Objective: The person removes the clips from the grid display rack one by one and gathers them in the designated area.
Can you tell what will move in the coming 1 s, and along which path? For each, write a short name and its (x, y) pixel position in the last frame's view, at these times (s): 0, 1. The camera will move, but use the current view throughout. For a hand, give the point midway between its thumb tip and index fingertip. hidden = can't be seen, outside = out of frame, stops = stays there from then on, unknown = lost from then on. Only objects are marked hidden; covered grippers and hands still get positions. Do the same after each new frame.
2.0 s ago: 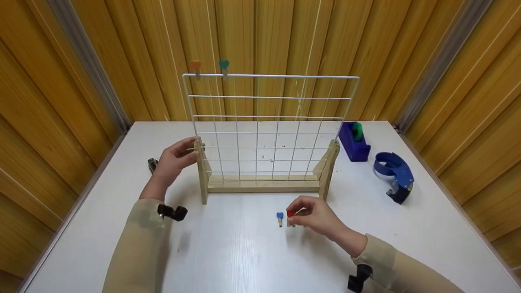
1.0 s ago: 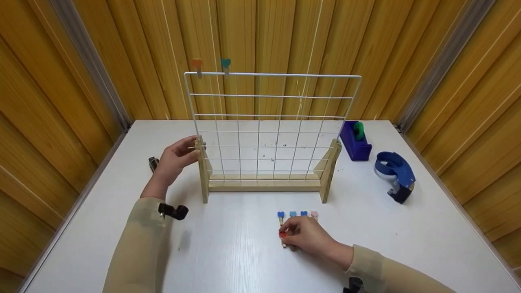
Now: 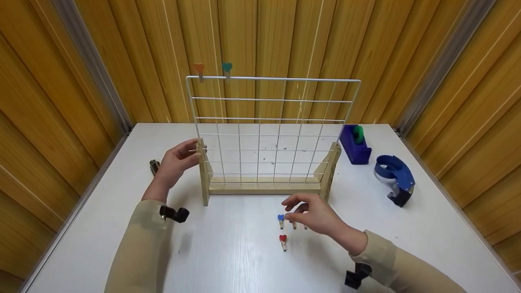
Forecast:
right hand: (288, 213) (264, 108)

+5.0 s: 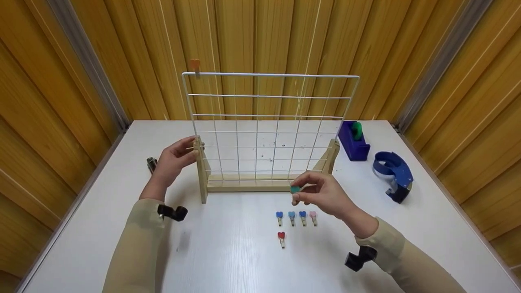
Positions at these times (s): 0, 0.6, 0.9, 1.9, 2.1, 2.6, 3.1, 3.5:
teal heart clip: (295, 194) (298, 225) (295, 237) stops
right hand: (297, 194) (300, 227) (297, 239) (297, 235) (299, 230) (298, 205) (285, 171) (266, 139)

